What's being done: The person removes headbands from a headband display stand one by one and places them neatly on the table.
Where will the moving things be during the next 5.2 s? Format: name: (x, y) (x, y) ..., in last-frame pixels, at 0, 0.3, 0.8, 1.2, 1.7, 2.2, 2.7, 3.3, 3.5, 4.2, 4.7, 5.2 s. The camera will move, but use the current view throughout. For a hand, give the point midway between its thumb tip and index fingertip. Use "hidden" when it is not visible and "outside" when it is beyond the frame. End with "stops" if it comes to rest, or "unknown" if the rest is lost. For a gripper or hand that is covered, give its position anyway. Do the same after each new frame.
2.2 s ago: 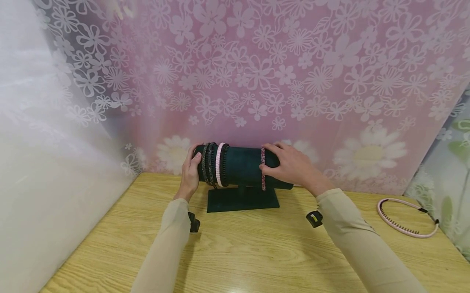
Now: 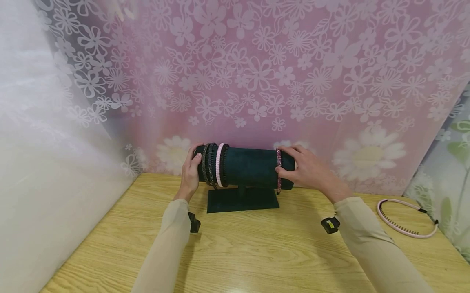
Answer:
pink rhinestone toothed headband: (279, 170) (279, 170) (284, 171) (285, 170) (288, 170) (290, 170) (291, 169) (294, 169) (295, 169) (298, 167) (305, 169) (316, 175)
right hand: (282, 158) (282, 159) (286, 159) (287, 159) (289, 160) (291, 159) (293, 161) (297, 166) (298, 167) (303, 170) (311, 175) (323, 185)

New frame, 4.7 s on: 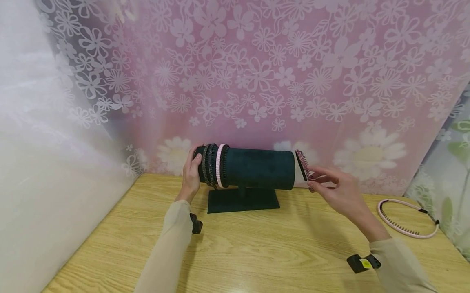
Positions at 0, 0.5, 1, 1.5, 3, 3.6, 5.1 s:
pink rhinestone toothed headband: (305, 169) (316, 175) (327, 184) (334, 191) (348, 208) (350, 211) (345, 213)
right hand: (311, 175) (323, 185) (335, 195) (340, 203) (347, 220) (349, 225) (346, 182)

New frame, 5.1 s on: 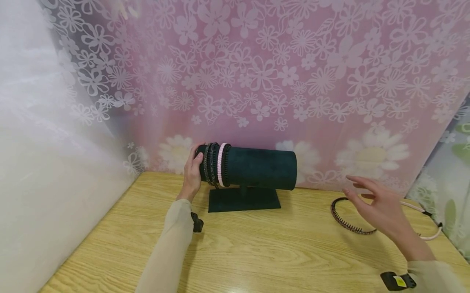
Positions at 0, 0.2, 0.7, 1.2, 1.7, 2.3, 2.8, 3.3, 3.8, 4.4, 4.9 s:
right hand: (348, 183) (343, 180) (323, 167) (312, 164) (297, 161) (281, 157) (266, 155) (253, 154) (242, 153) (236, 157) (232, 159)

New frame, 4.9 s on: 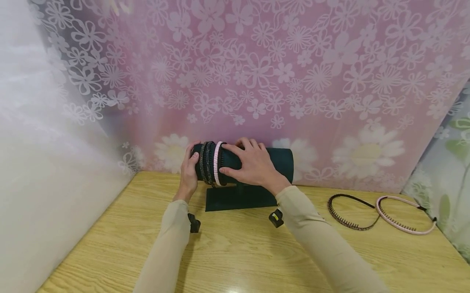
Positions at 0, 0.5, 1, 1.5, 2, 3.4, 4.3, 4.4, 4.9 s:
black toothed headband: (221, 164) (221, 163) (222, 163) (225, 163) (227, 163) (235, 164) (245, 165) (245, 165) (251, 166)
right hand: (228, 157) (226, 157) (230, 152) (230, 155) (231, 155) (240, 155) (249, 157) (250, 157) (255, 157)

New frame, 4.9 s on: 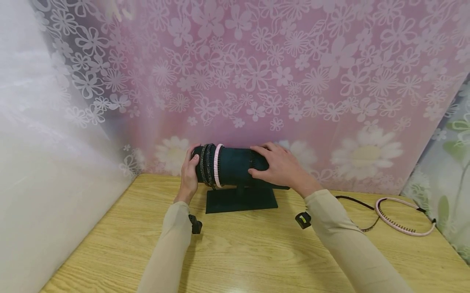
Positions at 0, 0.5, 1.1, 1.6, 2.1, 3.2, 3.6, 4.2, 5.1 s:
black toothed headband: (250, 168) (255, 168) (262, 169) (266, 169) (269, 169) (275, 169) (278, 169) (282, 169) (288, 169)
right hand: (255, 159) (259, 160) (266, 161) (269, 161) (272, 161) (278, 161) (281, 162) (284, 162) (289, 161)

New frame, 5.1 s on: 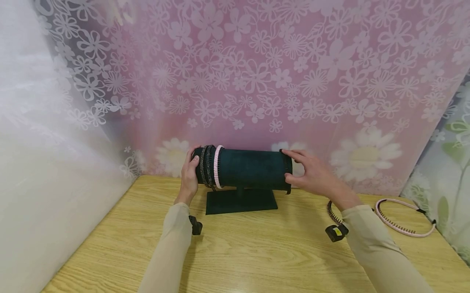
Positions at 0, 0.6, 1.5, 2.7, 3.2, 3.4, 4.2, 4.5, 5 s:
black toothed headband: (287, 170) (290, 170) (290, 169) (295, 167) (305, 173) (308, 178) (310, 199) (308, 199) (306, 201)
right hand: (288, 162) (291, 166) (296, 177) (302, 179) (313, 185) (317, 191) (316, 210) (315, 213) (312, 214)

